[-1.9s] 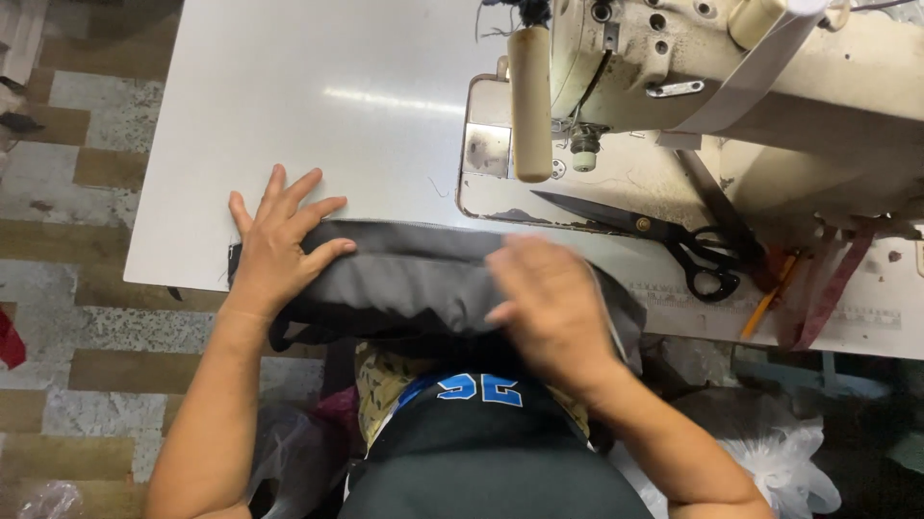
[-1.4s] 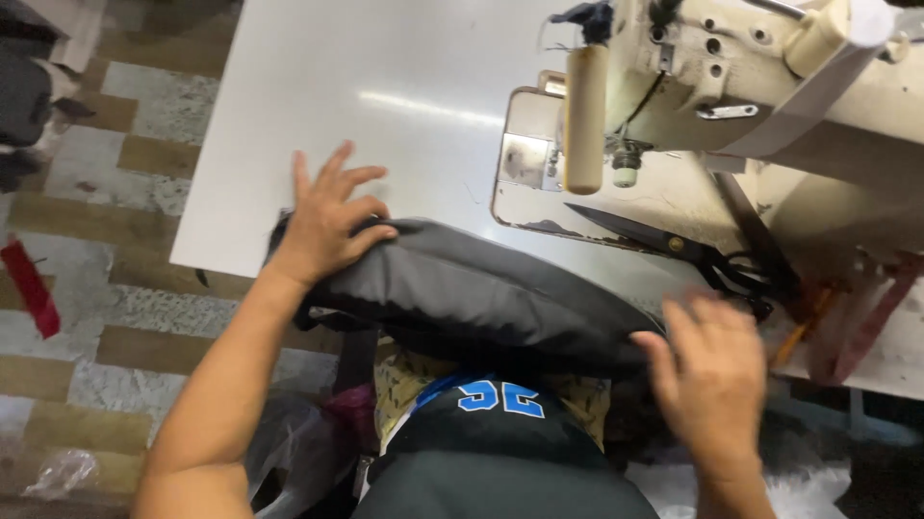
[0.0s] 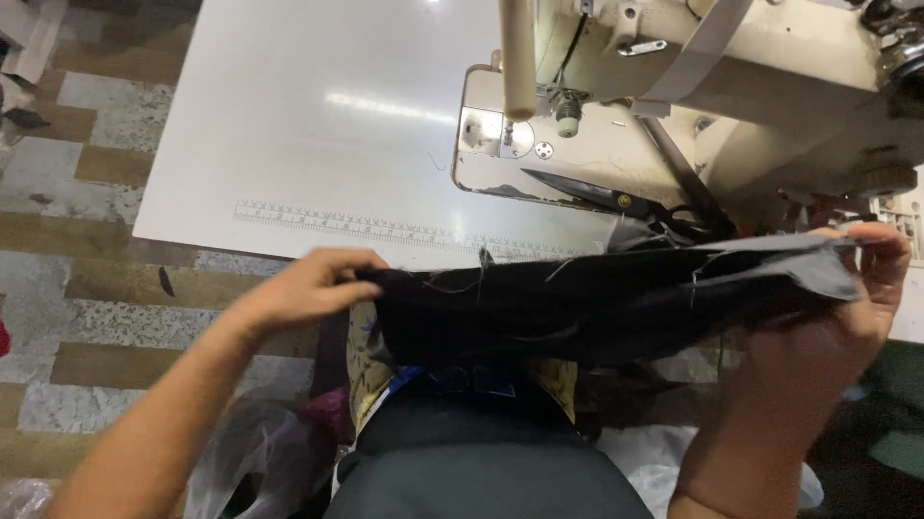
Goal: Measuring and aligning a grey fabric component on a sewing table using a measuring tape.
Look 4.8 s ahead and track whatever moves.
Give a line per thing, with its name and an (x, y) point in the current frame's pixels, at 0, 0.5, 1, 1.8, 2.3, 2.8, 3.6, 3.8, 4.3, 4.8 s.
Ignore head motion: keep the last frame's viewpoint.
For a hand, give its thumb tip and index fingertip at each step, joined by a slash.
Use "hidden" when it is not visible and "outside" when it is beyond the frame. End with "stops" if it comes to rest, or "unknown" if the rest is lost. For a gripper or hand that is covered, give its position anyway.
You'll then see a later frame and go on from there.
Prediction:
grey fabric piece: (592, 306) (503, 319) (553, 308) (405, 261) (446, 244) (429, 255) (429, 201) (423, 218) stops
pink measuring tape: (803, 263) (803, 263) (803, 263) (803, 263) (803, 263) (803, 263) (496, 223) (406, 170) (585, 256) (525, 291)
left hand: (382, 292)/(394, 290) (315, 243)/(348, 221) (433, 322)/(447, 286) (292, 111)/(285, 54) (496, 336)/(487, 275) (324, 106)/(312, 70) (413, 86)/(418, 79) (398, 206)/(464, 151) (443, 226)/(459, 211) (452, 213)/(471, 207)
right hand: (826, 248)/(846, 239) (712, 351)/(689, 304) (619, 254)/(607, 247) (601, 259)/(600, 262) (592, 257)/(601, 233) (638, 367)/(620, 340) (524, 263)/(478, 228) (423, 208)/(394, 192) (679, 299)/(662, 284) (614, 256)/(612, 236)

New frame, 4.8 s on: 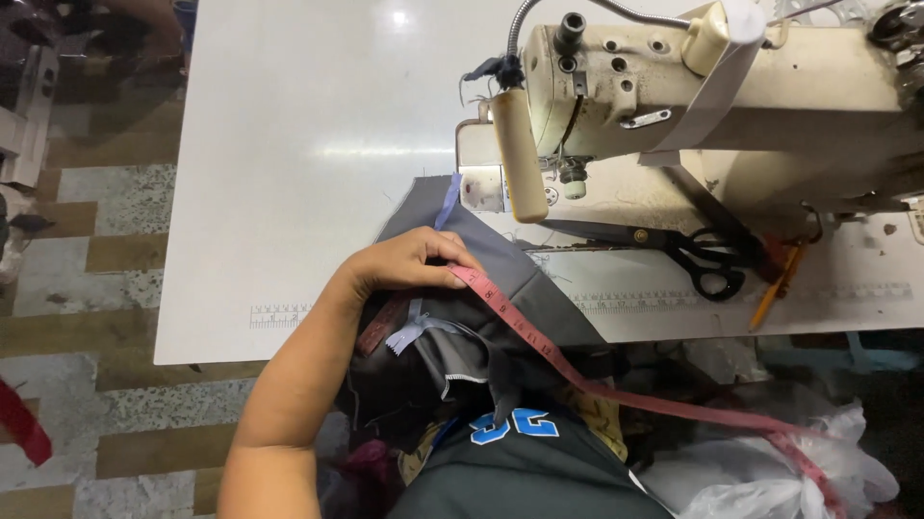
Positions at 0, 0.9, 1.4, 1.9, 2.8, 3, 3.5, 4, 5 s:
grey fabric piece: (469, 329) (419, 312) (423, 309) (413, 313) (393, 308) (395, 313) (405, 310) (399, 324) (424, 320)
pink measuring tape: (556, 358) (455, 264) (436, 274) (424, 227) (406, 235) (415, 249) (407, 247) (419, 258) (469, 275)
left hand: (466, 289)/(484, 276) (445, 210)/(425, 180) (395, 178)/(394, 168) (386, 185)/(389, 189) (332, 165)/(323, 154) (310, 156)/(300, 146) (295, 164)/(286, 160) (339, 193)/(326, 150) (404, 225)/(406, 227)
right hand: (644, 316)/(638, 294) (465, 284)/(444, 250) (469, 283)/(444, 268) (437, 234)/(436, 246) (464, 299)/(460, 270) (501, 332)/(498, 326) (504, 321)/(506, 328) (491, 309)/(494, 316) (545, 336)/(540, 333)

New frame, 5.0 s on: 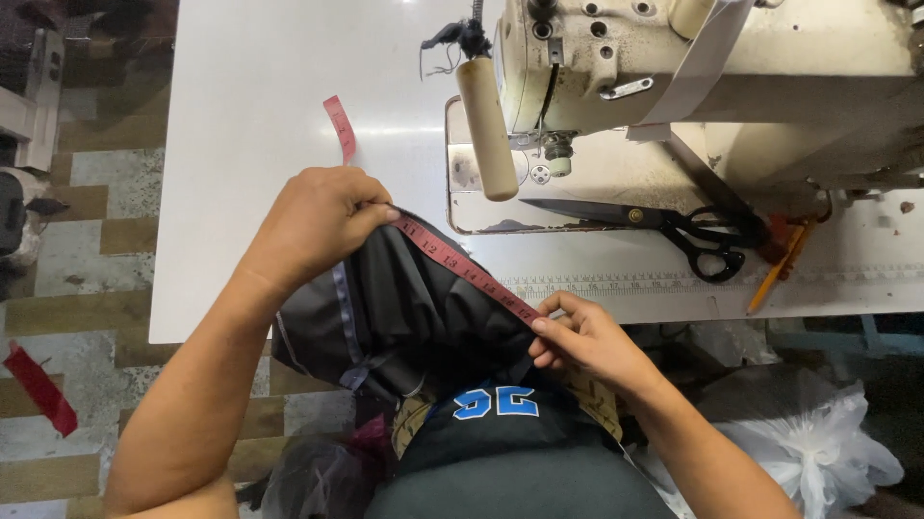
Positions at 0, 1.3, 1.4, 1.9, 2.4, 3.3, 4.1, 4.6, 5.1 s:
grey fabric piece: (401, 310) (388, 303) (387, 302) (387, 303) (378, 298) (445, 298) (436, 300) (433, 316) (449, 314)
pink measuring tape: (455, 262) (437, 267) (437, 266) (434, 277) (423, 282) (475, 240) (438, 234) (403, 221) (404, 238)
left hand: (389, 212)/(391, 213) (367, 197)/(367, 197) (366, 197)/(365, 197) (368, 192)/(367, 194) (359, 186)/(358, 189) (356, 195)/(361, 189) (349, 208)/(352, 200) (516, 260)/(526, 238) (525, 260)/(520, 254)
right hand: (535, 324)/(531, 320) (517, 332)/(512, 321) (517, 332)/(511, 323) (508, 364)/(511, 360) (496, 376)/(488, 362) (624, 294)/(618, 286) (580, 276)/(539, 260) (576, 278)/(534, 262) (578, 278)/(532, 262)

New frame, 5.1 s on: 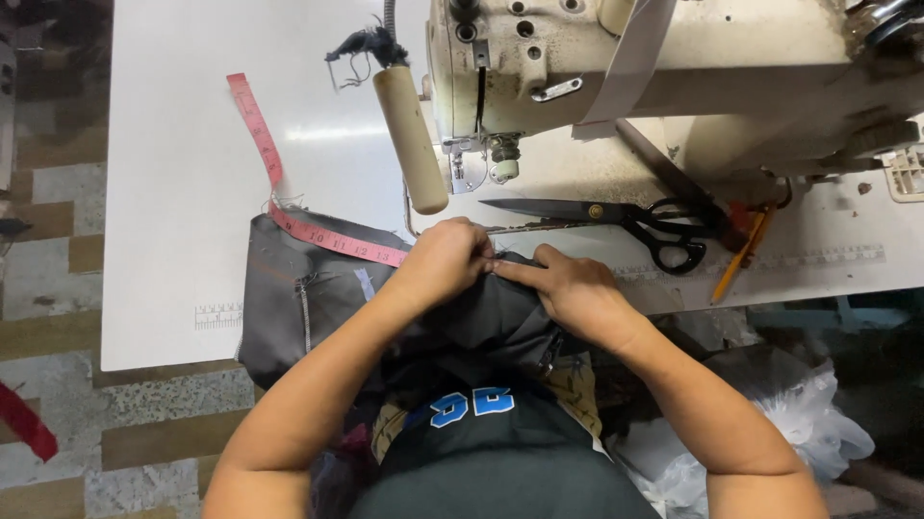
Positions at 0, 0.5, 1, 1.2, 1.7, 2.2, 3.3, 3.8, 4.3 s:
grey fabric piece: (411, 324) (420, 333) (400, 326) (397, 326) (385, 318) (387, 309) (411, 315) (417, 314) (417, 308)
pink measuring tape: (361, 249) (491, 263) (461, 280) (454, 270) (440, 253) (464, 252) (454, 260) (458, 245) (457, 236)
left hand: (487, 265)/(482, 258) (439, 233)/(445, 241) (409, 202)/(414, 202) (400, 194)/(401, 198) (380, 183)/(376, 190) (374, 190)/(369, 193) (349, 197)/(346, 194) (339, 185)/(335, 183) (344, 178)/(341, 178)
right hand: (539, 281)/(492, 267) (537, 320)/(535, 271) (492, 381)/(494, 371) (504, 352)/(507, 345) (508, 328)/(501, 322) (529, 329)/(538, 335) (561, 337)/(539, 291) (567, 332)/(559, 307) (579, 310)/(586, 291)

